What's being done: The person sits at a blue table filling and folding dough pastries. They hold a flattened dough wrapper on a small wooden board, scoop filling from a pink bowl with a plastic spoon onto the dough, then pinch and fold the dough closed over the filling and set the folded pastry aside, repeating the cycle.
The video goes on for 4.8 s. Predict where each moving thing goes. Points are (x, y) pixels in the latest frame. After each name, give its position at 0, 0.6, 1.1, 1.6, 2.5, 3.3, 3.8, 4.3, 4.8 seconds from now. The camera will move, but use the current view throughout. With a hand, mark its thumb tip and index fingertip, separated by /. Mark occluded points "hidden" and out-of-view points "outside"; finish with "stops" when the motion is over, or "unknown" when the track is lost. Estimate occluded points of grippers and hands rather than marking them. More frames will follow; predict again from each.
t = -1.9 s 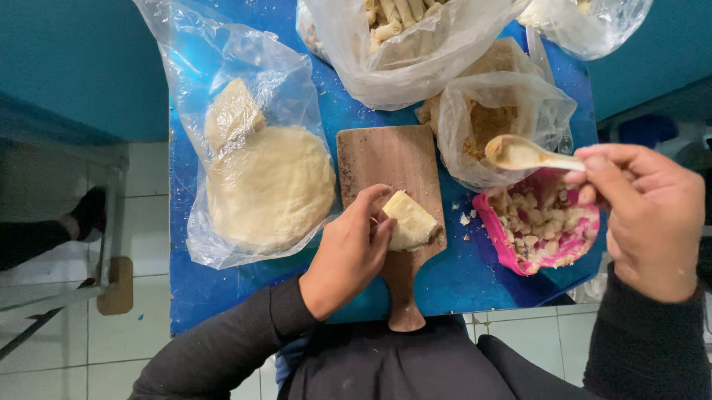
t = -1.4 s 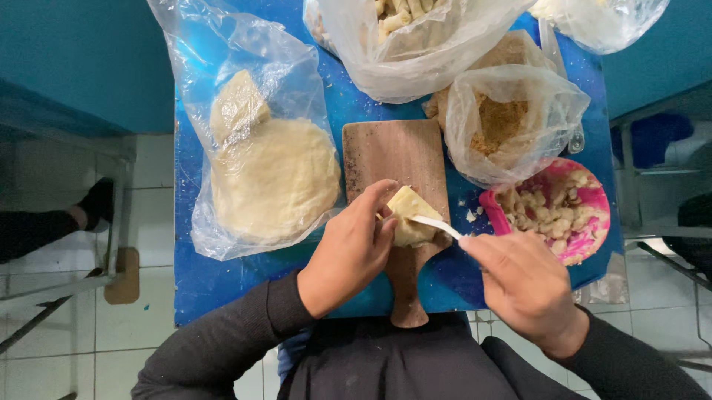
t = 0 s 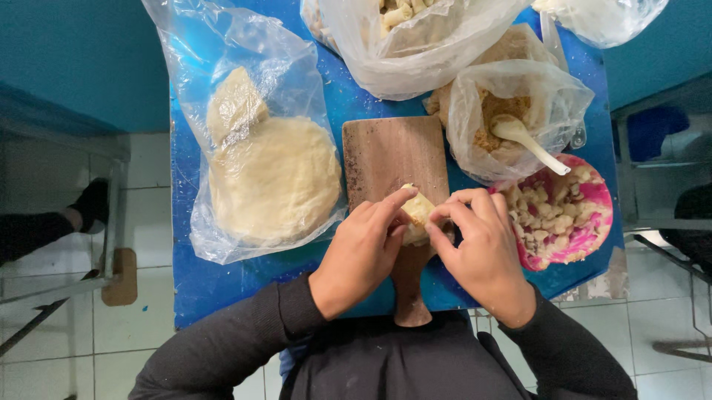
pale yellow dough wrapper: (415, 212) (416, 213) (412, 209) (409, 208) (411, 202) (411, 201) (411, 196) (425, 184) hidden
left hand: (401, 230)/(412, 188) (400, 231)/(411, 190) (400, 231)/(410, 206) (393, 234)/(404, 223) (387, 227)/(396, 215) (390, 228)/(402, 218) (394, 220)/(401, 211) (391, 217)/(385, 206) (396, 226)/(401, 213)
right hand: (432, 229)/(437, 216) (432, 231)/(436, 222) (425, 230)/(425, 212) (423, 235)/(419, 222) (422, 227)/(415, 218) (427, 220)/(420, 209) (426, 218)/(419, 201) (429, 194)/(431, 177) (515, 123)/(568, 62)

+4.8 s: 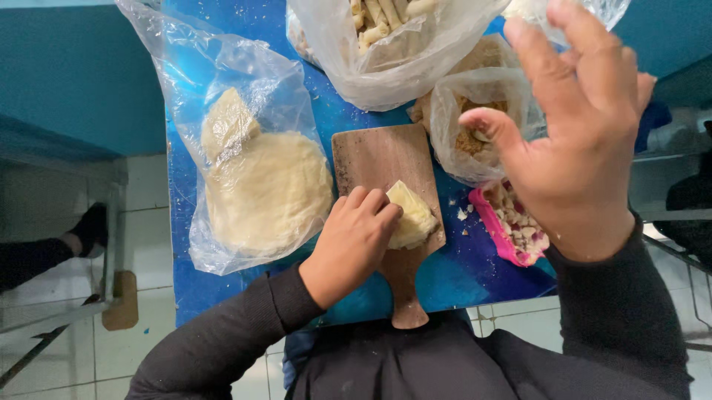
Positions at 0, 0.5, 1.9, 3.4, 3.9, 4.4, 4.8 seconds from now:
left hand: (389, 231)/(392, 218) (380, 232)/(390, 218) (386, 227)/(375, 218) (388, 223)/(384, 212) (383, 224)/(383, 206) (394, 226)/(395, 205) (396, 229)/(398, 207)
right hand: (489, 126)/(530, 69) (554, 198)/(539, 188) (536, 231)/(505, 223) (509, 187)/(469, 180) (440, 245)/(417, 214) (428, 226)/(431, 216) (424, 231)/(420, 214)

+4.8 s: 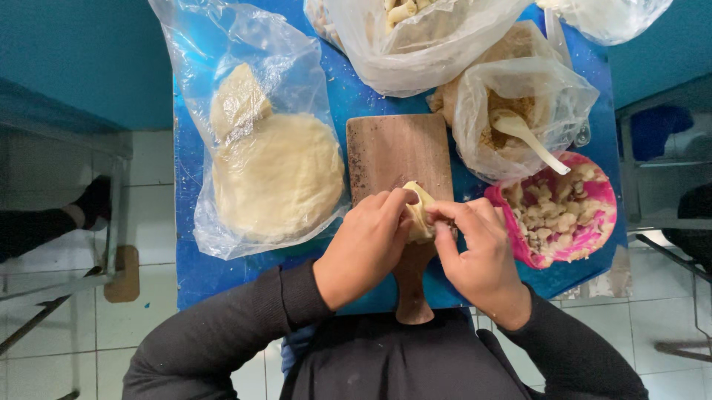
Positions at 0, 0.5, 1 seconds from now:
left hand: (407, 222)/(411, 200) (389, 234)/(407, 218) (404, 217)/(406, 209)
right hand: (436, 226)/(432, 208) (443, 242)/(420, 219) (423, 214)/(427, 207)

